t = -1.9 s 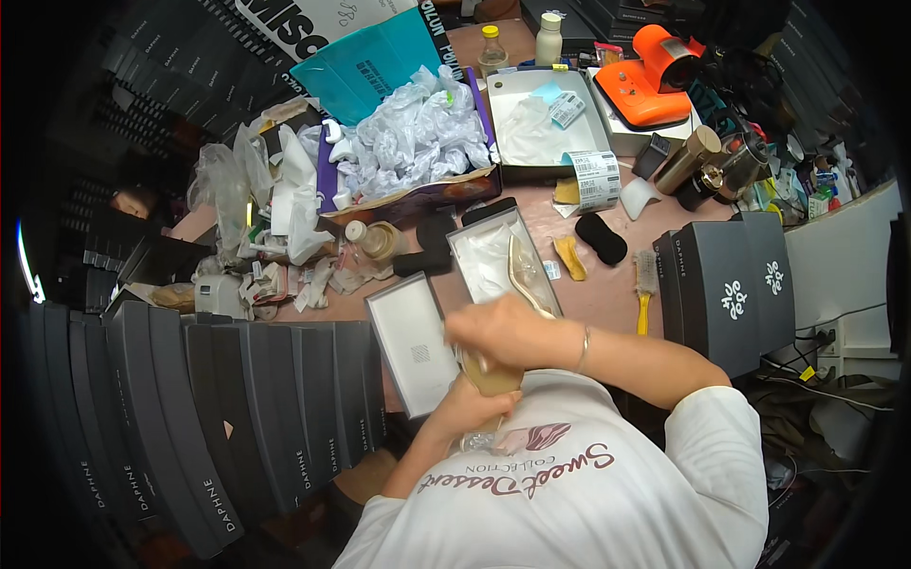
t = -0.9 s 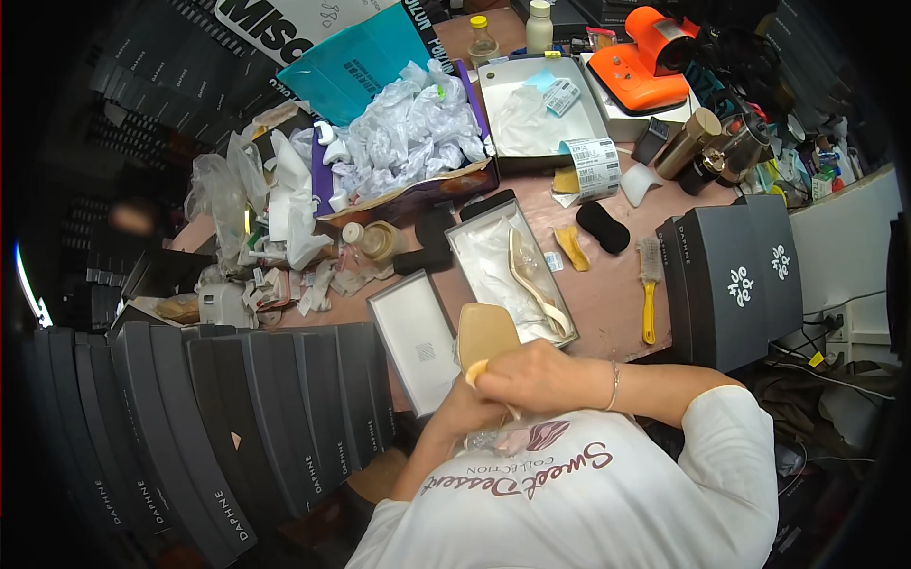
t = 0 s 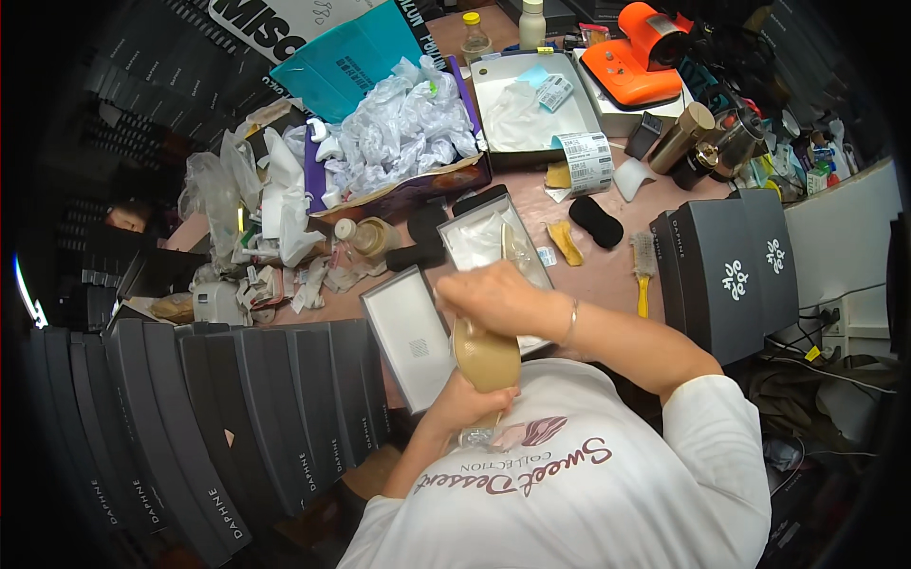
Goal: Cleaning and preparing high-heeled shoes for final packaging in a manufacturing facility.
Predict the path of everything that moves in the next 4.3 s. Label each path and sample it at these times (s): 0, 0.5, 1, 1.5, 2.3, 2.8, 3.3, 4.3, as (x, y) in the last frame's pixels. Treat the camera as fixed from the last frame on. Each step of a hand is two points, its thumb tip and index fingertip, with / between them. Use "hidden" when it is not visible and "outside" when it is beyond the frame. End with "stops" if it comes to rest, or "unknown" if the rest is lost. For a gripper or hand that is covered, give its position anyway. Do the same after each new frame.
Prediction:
cream high-heeled sandal with tan sole: (490, 367) (476, 358) (464, 354) (484, 362) (492, 363) (491, 370) (479, 333) (457, 358)
small stained wiping cloth: (458, 316) (508, 258) (491, 346) (463, 307) (455, 321) (472, 358) (467, 362) (538, 313)
left hand: (511, 391)/(511, 371) (506, 382)/(506, 369) (498, 375)/(494, 344) (509, 388)/(506, 360) (515, 385)/(511, 366) (514, 383)/(510, 367) (511, 387)/(508, 362) (500, 374)/(460, 306)
right hand: (455, 349)/(452, 335) (493, 247)/(504, 250) (494, 344)/(505, 335) (475, 385)/(490, 374) (451, 333)/(446, 323) (458, 345)/(461, 333) (472, 359)/(484, 348) (534, 304)/(535, 301)

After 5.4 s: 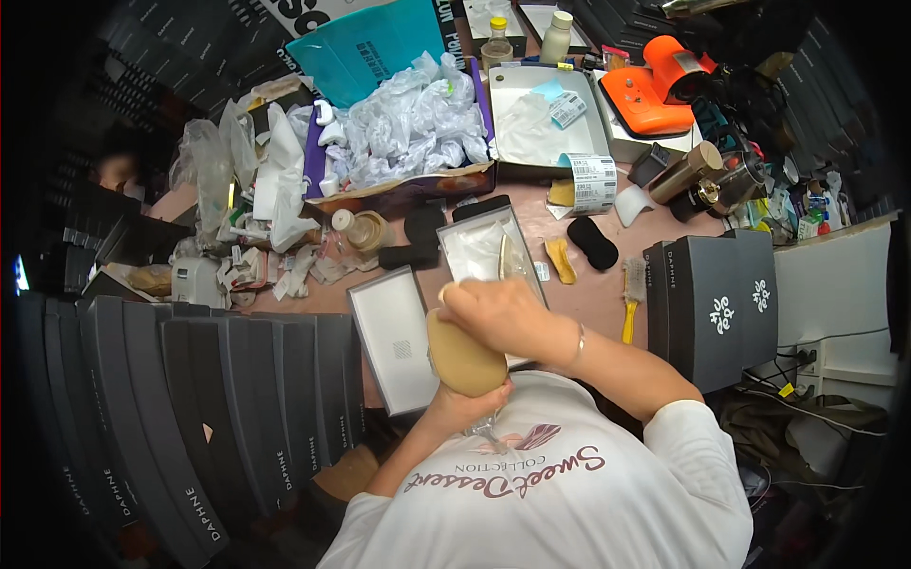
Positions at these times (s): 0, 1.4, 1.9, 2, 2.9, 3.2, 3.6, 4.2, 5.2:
cream high-heeled sandal with tan sole: (473, 370) (432, 361) (443, 368) (446, 370) (486, 367) (483, 372) (469, 367) (399, 327) (394, 325)
cream high-heeled sandal with tan sole: (511, 263) (511, 263) (511, 263) (511, 263) (511, 263) (511, 263) (511, 263) (517, 286) (462, 368)
small stained wiping cloth: (448, 294) (507, 402) (511, 346) (507, 351) hidden hidden (532, 272) hidden hidden
left hand: (505, 391)/(499, 356) (460, 356)/(434, 323) (491, 384)/(457, 318) (495, 387)/(463, 320) (516, 394)/(516, 365) (512, 386)/(513, 359) (511, 391)/(496, 319) (410, 339)/(396, 325) (450, 306)/(482, 285)
right hand: (464, 354)/(464, 341) (525, 408)/(511, 404) (520, 364)/(516, 350) (515, 369)/(510, 356) (452, 330)/(413, 297) (447, 338)/(411, 315) (513, 244)/(502, 233) (521, 317)/(524, 307) (487, 340)/(488, 330)

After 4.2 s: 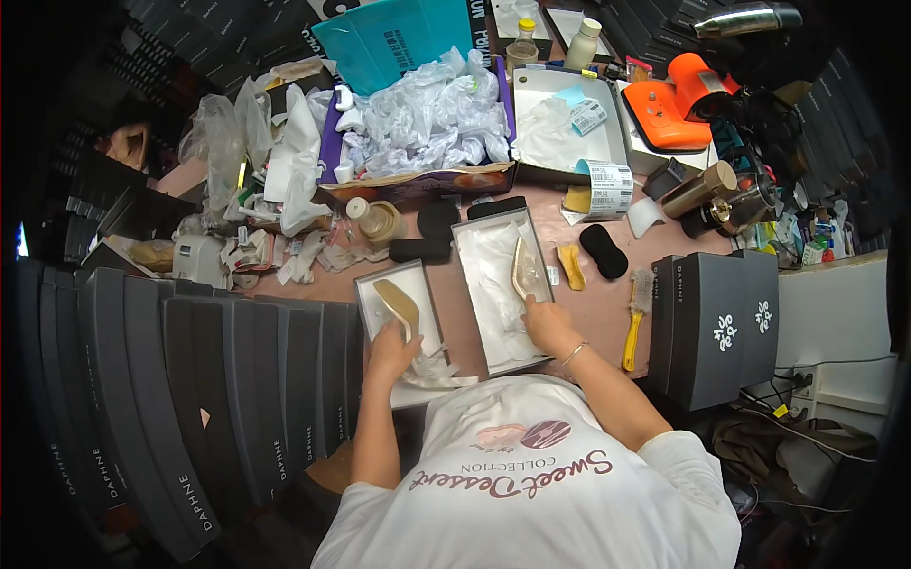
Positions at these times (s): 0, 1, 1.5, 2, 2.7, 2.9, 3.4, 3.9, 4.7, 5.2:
cream high-heeled sandal with tan sole: (527, 286) (464, 374) (482, 380) (470, 379) (466, 366) (457, 367) (455, 367) (445, 369) (465, 376) (458, 361)
small stained wiping cloth: hidden hidden hidden hidden (515, 303) (509, 308) (516, 330) (485, 335) (475, 320) (511, 269)
left hand: (415, 332)/(402, 317) (462, 301)/(495, 283) (447, 317)/(495, 313) (432, 317)/(477, 307) (437, 319)/(486, 308) (431, 319)/(477, 305) (430, 324)/(476, 307) (417, 330)/(466, 312) (432, 336)/(477, 321) (419, 328)/(469, 306)
right hand: (527, 317)/(530, 307) (499, 338)/(501, 328) (477, 312)/(456, 271) (462, 313)/(444, 277) (522, 273)/(506, 273) (521, 286)/(512, 278) (518, 332)/(513, 314) (485, 354)/(485, 332) (457, 321)/(481, 313) (516, 265)/(513, 264)

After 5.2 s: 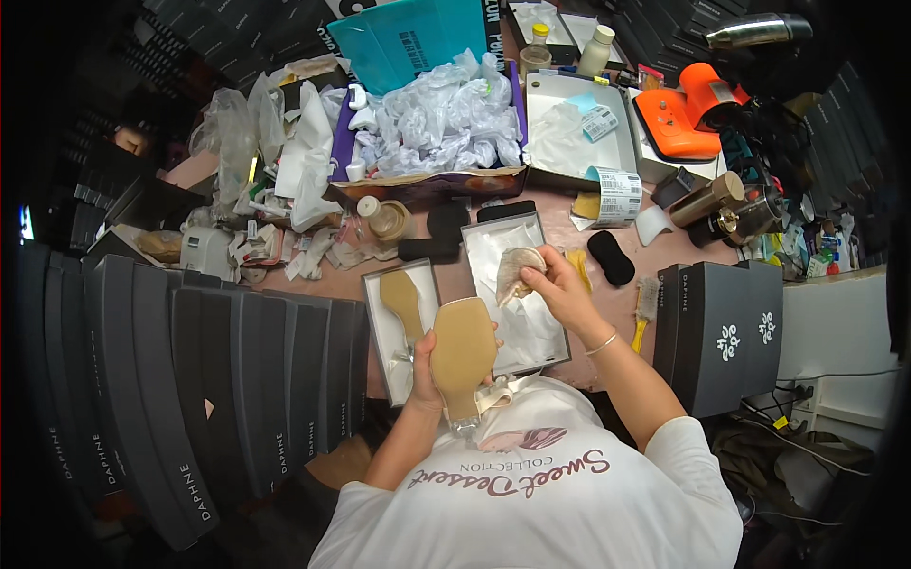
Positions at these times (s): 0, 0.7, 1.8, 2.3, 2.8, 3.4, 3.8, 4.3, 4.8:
cream high-heeled sandal with tan sole: (463, 361) (459, 355) (441, 353) (443, 349) (444, 346) (444, 346) (447, 346) (443, 344) (436, 358)
small stained wiping cloth: (517, 272) (493, 304) (373, 200) (383, 190) (374, 204) (416, 162) (469, 195) (393, 187) (388, 230)
clear plastic bottle with white cap: (379, 216) (379, 216) (368, 222) (370, 217) (368, 222) (387, 200) (417, 196) (378, 210) (373, 219)
left hand: (424, 328)/(474, 308) (418, 321)/(464, 306) (403, 329)/(442, 305) (406, 327)/(442, 305) (408, 324)/(442, 302) (403, 326)/(444, 302) (409, 321)/(451, 300) (405, 321)/(446, 298) (398, 333)/(436, 307)
right hand: (522, 268)/(519, 267) (489, 309)/(481, 308) (376, 201)/(369, 192) (382, 197)/(375, 186) (387, 220)/(363, 199) (416, 174)/(410, 148) (468, 187)/(469, 184) (399, 198)/(388, 175) (403, 236)/(392, 222)

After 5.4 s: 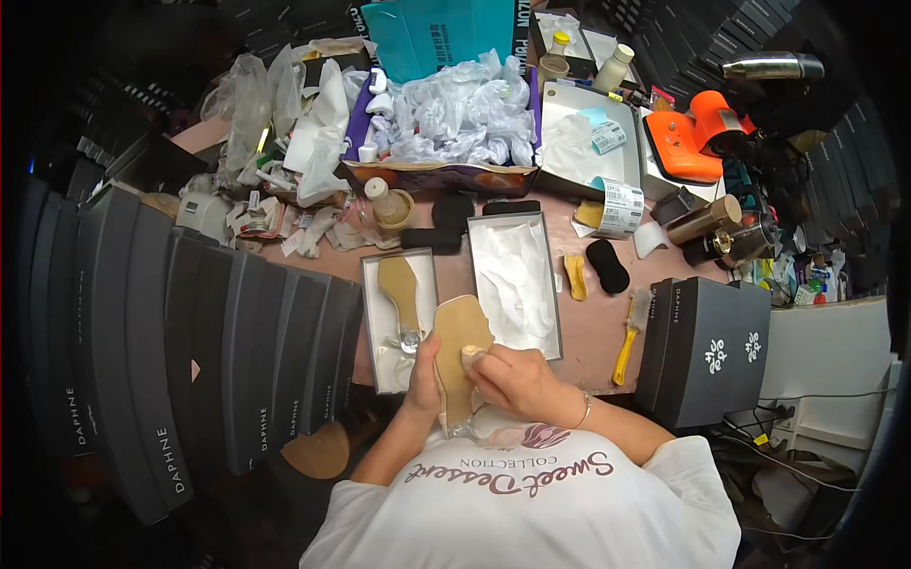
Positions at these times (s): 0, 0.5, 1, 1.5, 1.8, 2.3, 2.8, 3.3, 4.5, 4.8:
cream high-heeled sandal with tan sole: (458, 363) (451, 367) (454, 369) (456, 371) (455, 384) (457, 370) (457, 364) (453, 362) (456, 367) (445, 366)
small stained wiping cloth: (473, 357) (471, 324) (461, 302) (443, 294) (453, 298) (468, 306) (472, 286) (479, 329) (442, 280) (456, 316)
left hand: (427, 325)/(471, 318) (412, 329)/(457, 317) (420, 330)/(467, 319) (419, 325)/(472, 322) (412, 324)/(466, 319) (420, 327)/(468, 321) (416, 330)/(468, 321) (417, 329)/(461, 318) (406, 331)/(461, 326) (405, 331)/(454, 321)
right hand: (474, 356)/(482, 351) (472, 332)/(481, 329) (463, 366)/(469, 359) (452, 360)/(449, 349) (443, 361)/(446, 353) (464, 375)/(478, 373) (475, 322)/(484, 317) (480, 339)/(486, 331) (439, 308)/(452, 300) (454, 343)/(464, 337)

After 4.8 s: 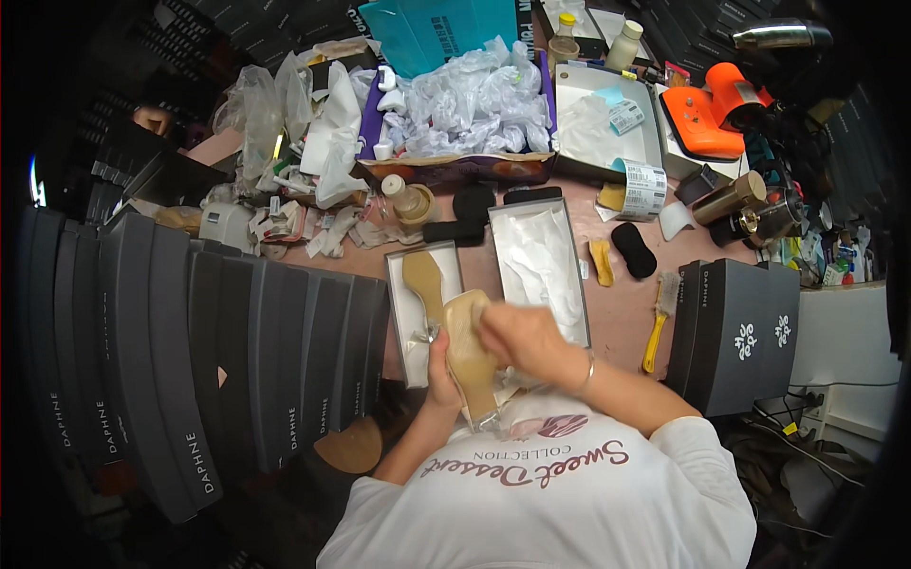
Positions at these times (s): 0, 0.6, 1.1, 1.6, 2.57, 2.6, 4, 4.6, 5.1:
cream high-heeled sandal with tan sole: (473, 361) (466, 358) (477, 359) (484, 359) (457, 339) (459, 339) (467, 339) (471, 336) (475, 337)
small stained wiping cloth: (481, 312) (477, 340) (477, 286) (453, 277) (490, 372) (488, 380) (512, 373) (544, 362) (543, 356)
left hand: (431, 328)/(480, 315) (435, 328)/(476, 307) (423, 323)/(485, 311) (431, 322)/(487, 315) (428, 313)/(458, 297) (431, 316)/(461, 299) (435, 322)/(468, 300) (441, 320)/(478, 287) (438, 327)/(481, 290)
right hand: (480, 338)/(490, 332) (480, 349)/(491, 340) (472, 375)/(482, 366) (457, 325)/(463, 314) (502, 386)/(507, 379) (504, 391)/(509, 383) (526, 396)/(527, 387) (556, 375)/(556, 369) (549, 378)/(548, 365)

